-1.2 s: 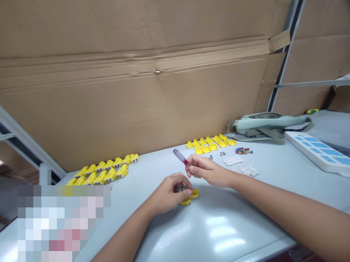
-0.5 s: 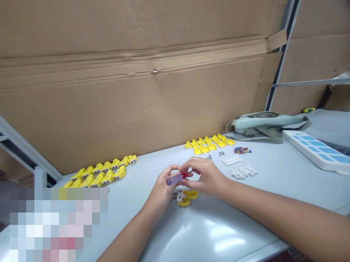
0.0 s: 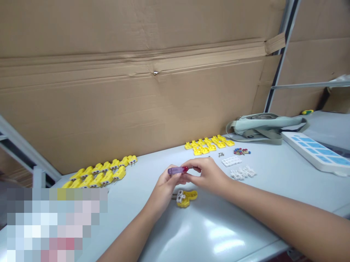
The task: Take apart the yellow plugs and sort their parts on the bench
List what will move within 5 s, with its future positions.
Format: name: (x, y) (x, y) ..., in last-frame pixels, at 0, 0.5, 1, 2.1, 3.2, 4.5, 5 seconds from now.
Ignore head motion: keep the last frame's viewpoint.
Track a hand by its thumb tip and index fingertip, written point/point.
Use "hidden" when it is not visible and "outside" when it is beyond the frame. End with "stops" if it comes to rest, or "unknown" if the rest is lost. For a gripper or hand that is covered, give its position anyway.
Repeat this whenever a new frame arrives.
screwdriver with purple and red handle: (184, 170) (187, 172) (191, 187) (212, 168) (211, 155) hidden hidden
yellow plug casing: (186, 199) (186, 199) (186, 199) (186, 199) (185, 196) (178, 185) (182, 181)
white plug insert with metal pins: (179, 196) (179, 196) (179, 196) (179, 196) (178, 194) (187, 176) (187, 177)
left hand: (184, 172)/(184, 173) (185, 172)/(186, 180) (182, 176)/(177, 188) (174, 168)/(173, 175) (184, 205)/(190, 194) (183, 171)/(182, 179) (184, 170)/(183, 184)
right hand: (186, 175)/(179, 174) (188, 169)/(185, 175) (186, 175)/(181, 178) (217, 174)/(214, 171) (213, 158)/(210, 158) (184, 183)/(193, 178) (180, 183)/(195, 181)

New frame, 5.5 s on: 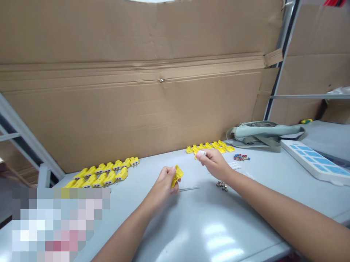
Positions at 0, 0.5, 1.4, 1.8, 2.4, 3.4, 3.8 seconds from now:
yellow plug casing: (177, 175) (185, 166) (191, 156) (193, 153) (193, 157) stops
white plug insert with metal pins: (201, 154) (214, 138) (216, 137) (217, 137) (194, 176) (185, 174) (187, 172)
left hand: (177, 166)/(176, 177) (187, 161)/(184, 158) (191, 159)/(192, 160) (193, 156)/(195, 152) (196, 181)/(190, 174) (187, 180)/(185, 173) (189, 175)/(186, 168)
right hand: (195, 155)/(206, 164) (207, 139)/(218, 148) (207, 140)/(220, 147) (207, 141)/(220, 148) (190, 183)/(194, 182) (192, 182)/(190, 174) (193, 180)/(189, 176)

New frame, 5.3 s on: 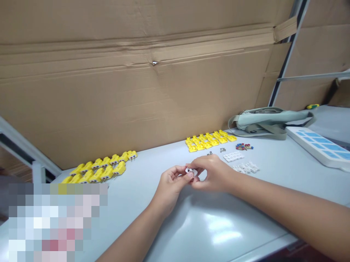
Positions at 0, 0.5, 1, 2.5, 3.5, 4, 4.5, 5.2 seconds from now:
left hand: (196, 174)/(192, 174) (197, 175)/(190, 175) (195, 173)/(189, 170) (186, 178)/(192, 176) (188, 167)/(190, 175) (190, 170)/(191, 181) (193, 170)/(192, 179) (192, 170)/(192, 183)
right hand: (196, 179)/(190, 177) (196, 180)/(188, 176) (196, 178)/(191, 173) (190, 176)/(188, 167) (191, 179)/(188, 173) (190, 181)/(184, 168) (192, 176)/(182, 172) (194, 178)/(184, 177)

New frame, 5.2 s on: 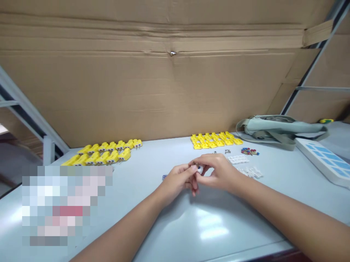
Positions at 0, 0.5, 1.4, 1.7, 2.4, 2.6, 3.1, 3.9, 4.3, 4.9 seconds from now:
white plug insert with metal pins: (198, 169) (195, 175) (195, 172) (195, 172) (197, 168) (197, 168) (199, 172) (204, 177) (199, 170) (200, 178)
left hand: (199, 166)/(197, 178) (200, 177)/(199, 181) (201, 171)/(200, 176) (202, 172)/(199, 176) (202, 171)/(198, 174) (200, 168)/(198, 173) (200, 167)/(199, 179) (204, 173)/(202, 185) (201, 173)/(199, 180) (210, 181)/(206, 189)
right hand: (200, 174)/(189, 172) (203, 183)/(192, 180) (197, 180)/(184, 173) (196, 179)/(186, 173) (200, 176)/(191, 169) (198, 176)/(197, 169) (200, 180)/(200, 176) (205, 184)/(203, 184) (199, 178)/(194, 174) (207, 185)/(206, 182)

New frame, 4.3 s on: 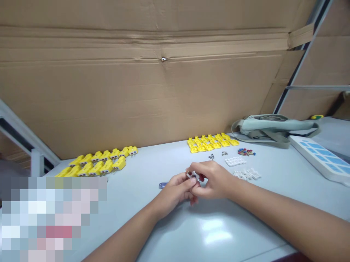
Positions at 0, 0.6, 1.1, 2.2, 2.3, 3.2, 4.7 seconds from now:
white plug insert with metal pins: (196, 177) (197, 185) (188, 177) (193, 168) (194, 166) (190, 175) (187, 176)
left hand: (198, 180)/(196, 187) (208, 188)/(204, 196) (188, 184)/(185, 189) (189, 171)/(185, 172) (193, 170)/(190, 173) (194, 174)/(194, 184) (193, 179)/(183, 184)
right hand: (197, 185)/(191, 181) (204, 192)/(204, 189) (195, 187)/(190, 176) (195, 177)/(192, 169) (194, 176)/(191, 169) (195, 184)/(186, 173) (191, 187)/(185, 179)

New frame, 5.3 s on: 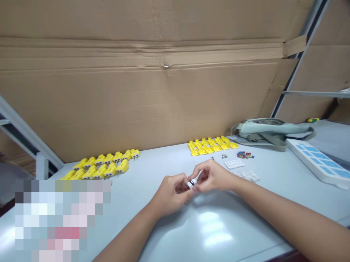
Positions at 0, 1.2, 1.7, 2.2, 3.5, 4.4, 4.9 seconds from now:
white plug insert with metal pins: (192, 183) (192, 197) (183, 190) (201, 194) (195, 194) (192, 180) (191, 181)
small white plastic cover: hidden (203, 196) (193, 193) (248, 154) hidden hidden hidden
left hand: (198, 189)/(187, 193) (187, 200)/(195, 196) (185, 191)/(188, 191) (193, 200)/(209, 191) (194, 200)/(192, 193) (197, 183)/(200, 175) (195, 182)/(197, 179)
right hand: (195, 192)/(192, 183) (206, 198)/(197, 192) (194, 197)/(185, 194) (253, 155)/(250, 156) (205, 188)/(201, 189) (195, 182)/(200, 195) (196, 188)/(203, 197)

